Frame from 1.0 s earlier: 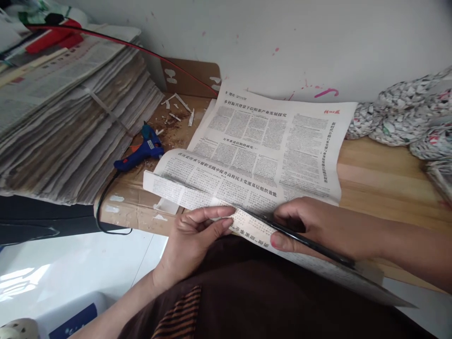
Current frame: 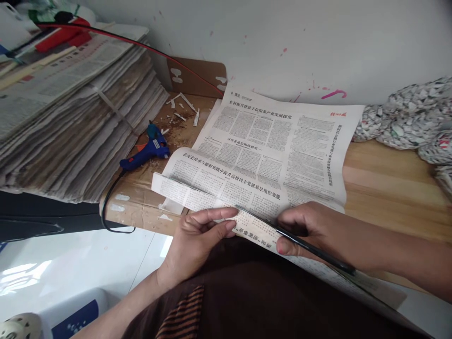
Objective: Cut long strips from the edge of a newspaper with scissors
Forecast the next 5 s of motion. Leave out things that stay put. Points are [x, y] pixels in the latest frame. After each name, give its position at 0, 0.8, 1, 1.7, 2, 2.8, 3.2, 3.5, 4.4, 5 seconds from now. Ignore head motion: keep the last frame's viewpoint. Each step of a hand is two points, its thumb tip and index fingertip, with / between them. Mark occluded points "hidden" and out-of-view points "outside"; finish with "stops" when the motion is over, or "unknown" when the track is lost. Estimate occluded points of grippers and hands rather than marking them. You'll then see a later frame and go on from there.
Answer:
black-handled scissors: [293, 237] [287, 237] [286, 237] [273, 232] [272, 231] [269, 227] [268, 227] [268, 227] [263, 227] [259, 225]
left hand: [236, 224]/[234, 212] [224, 220]/[224, 209] [224, 220]/[224, 208] [229, 224]/[228, 213] [227, 224]/[228, 213] [210, 216]/[210, 205] [208, 218]/[208, 206] [209, 218]/[209, 205] [213, 221]/[214, 208] [199, 212]/[199, 202]
right hand: [275, 254]/[291, 252] [264, 253]/[290, 248] [265, 254]/[291, 248] [252, 252]/[281, 246] [252, 251]/[281, 245] [252, 245]/[277, 239] [251, 246]/[280, 238] [251, 246]/[280, 236] [246, 246]/[275, 236] [241, 248]/[271, 236]

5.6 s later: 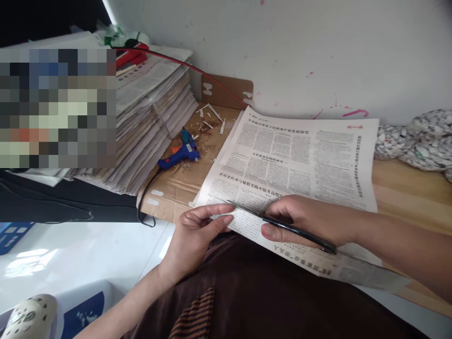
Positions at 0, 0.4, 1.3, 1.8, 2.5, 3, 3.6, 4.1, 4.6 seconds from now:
black-handled scissors: [280, 224] [278, 225] [273, 225] [267, 226] [267, 229] [266, 228] [254, 225] [251, 225] [246, 223]
printed newspaper sheet: [297, 168] [293, 168] [289, 168] [285, 169] [284, 171] [283, 172] stops
left hand: [231, 218]/[231, 209] [230, 218]/[230, 209] [221, 217]/[220, 207] [219, 218]/[219, 208] [219, 220]/[219, 209] [219, 221]/[219, 208] [217, 224]/[217, 211] stops
right hand: [259, 243]/[284, 239] [258, 242]/[283, 239] [251, 244]/[277, 240] [247, 244]/[276, 238] [252, 244]/[275, 238] [247, 245]/[270, 238] [234, 241]/[263, 234] [227, 243]/[256, 233] [223, 240]/[256, 230]

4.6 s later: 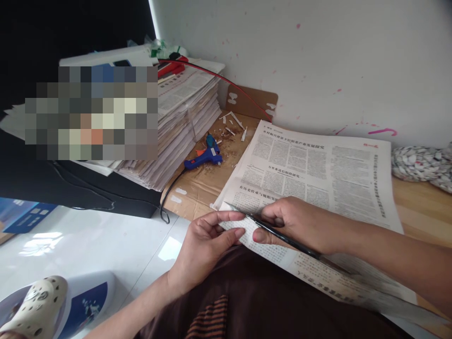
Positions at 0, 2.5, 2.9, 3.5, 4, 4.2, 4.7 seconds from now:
black-handled scissors: [273, 231] hidden hidden [350, 287] [365, 281] [382, 283] [362, 273]
printed newspaper sheet: [316, 185] [413, 238] stops
long newspaper strip: hidden [361, 325] [327, 286] [309, 255] [312, 228] [300, 228] [283, 212]
left hand: [244, 229]/[241, 218] [301, 279]/[283, 235] [283, 251]/[252, 186] [289, 212]/[261, 159] [291, 135]/[273, 112] [254, 91]/[255, 96] [283, 171]/[284, 151]

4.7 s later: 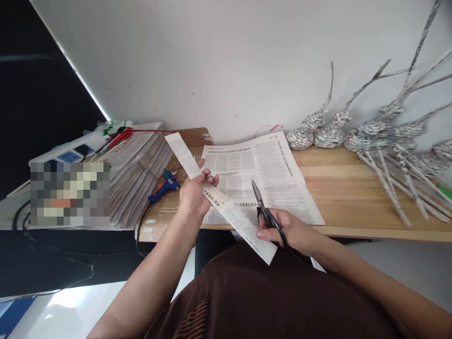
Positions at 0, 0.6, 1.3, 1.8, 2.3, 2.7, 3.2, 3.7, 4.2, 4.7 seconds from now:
black-handled scissors: [266, 214] [246, 222] [264, 201] [271, 205] [288, 232] [284, 227] [282, 220] stops
long newspaper strip: [220, 201] [219, 184] [243, 195] [246, 188] [241, 163] [242, 167] [241, 174] [242, 174] [241, 174] [244, 178]
left hand: [208, 174]/[204, 162] [197, 149]/[208, 158] [252, 193]/[249, 196] [255, 180]/[257, 191] [239, 150]/[248, 160] [239, 151]/[245, 164] [243, 162]/[250, 169] [249, 169]/[254, 175] [249, 170]/[255, 179] [253, 179]/[264, 192]
right hand: [256, 236]/[263, 227] [243, 233]/[255, 225] [247, 214]/[257, 208] [256, 216]/[266, 213] [291, 233]/[282, 250] [281, 221]/[272, 242] [288, 211]/[267, 235] [295, 209]/[269, 240] [285, 217]/[280, 249] [285, 208]/[272, 241]

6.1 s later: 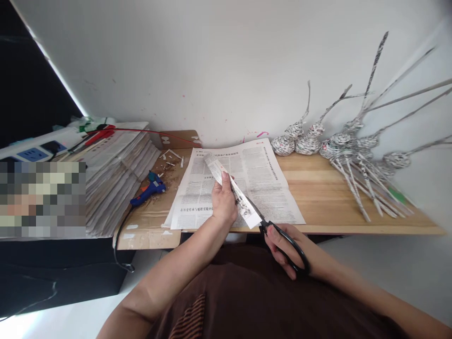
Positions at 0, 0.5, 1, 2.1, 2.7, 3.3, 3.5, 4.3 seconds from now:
black-handled scissors: [268, 229] [268, 226] [264, 225] [266, 226] [262, 222] [264, 219] [264, 224] [256, 224]
long newspaper strip: [231, 189] [235, 192] [235, 193] [236, 195] [239, 198] [240, 198] [231, 191] [228, 192]
left hand: [224, 170]/[231, 181] [229, 170]/[236, 177] [227, 173]/[235, 175] [230, 173]/[236, 175] [233, 178]/[240, 177] [235, 177]/[236, 171] [222, 168]/[228, 163] [212, 166]/[226, 180]
right hand: [263, 227]/[275, 250] [262, 220]/[259, 244] [259, 219]/[254, 245] [266, 216]/[262, 248] [259, 214]/[261, 253] [257, 215]/[267, 243] [255, 225]/[267, 242] [249, 225]/[255, 243]

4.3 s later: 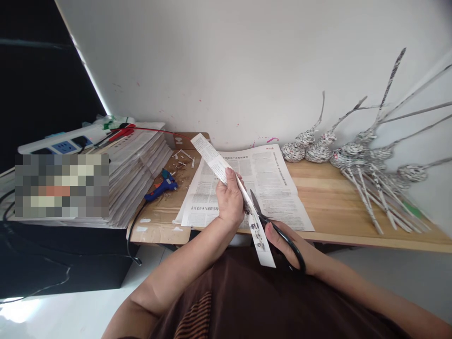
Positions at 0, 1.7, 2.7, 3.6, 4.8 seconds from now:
long newspaper strip: [242, 193] [236, 196] [243, 199] [241, 202] [240, 205]
left hand: [228, 167]/[240, 182] [219, 166]/[231, 175] [232, 172]/[239, 179] [214, 160]/[226, 173] [203, 162]/[226, 171]
right hand: [263, 225]/[266, 244] [255, 225]/[259, 242] [258, 218]/[256, 246] [257, 231]/[269, 245] [255, 229]/[266, 244]

